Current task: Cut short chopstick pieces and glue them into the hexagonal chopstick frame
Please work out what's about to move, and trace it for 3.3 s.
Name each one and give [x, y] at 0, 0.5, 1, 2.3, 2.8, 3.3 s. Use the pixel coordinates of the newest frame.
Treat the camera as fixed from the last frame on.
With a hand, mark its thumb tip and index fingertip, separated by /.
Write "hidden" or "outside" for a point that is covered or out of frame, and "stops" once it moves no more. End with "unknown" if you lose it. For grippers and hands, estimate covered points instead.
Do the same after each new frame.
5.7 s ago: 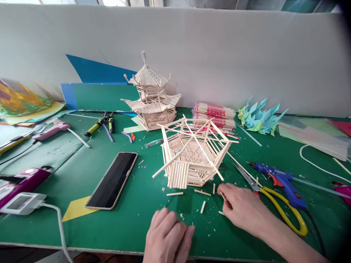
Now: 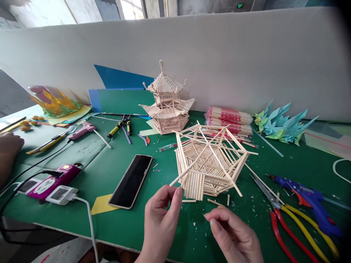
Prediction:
short chopstick piece: [180, 188] hidden hidden [181, 191] [208, 233] hidden
left hand: [181, 190]/[182, 204] [182, 188]/[180, 205] [183, 186]/[182, 202] [179, 198]/[177, 217] [214, 245]/[208, 260] [217, 219]/[222, 223]

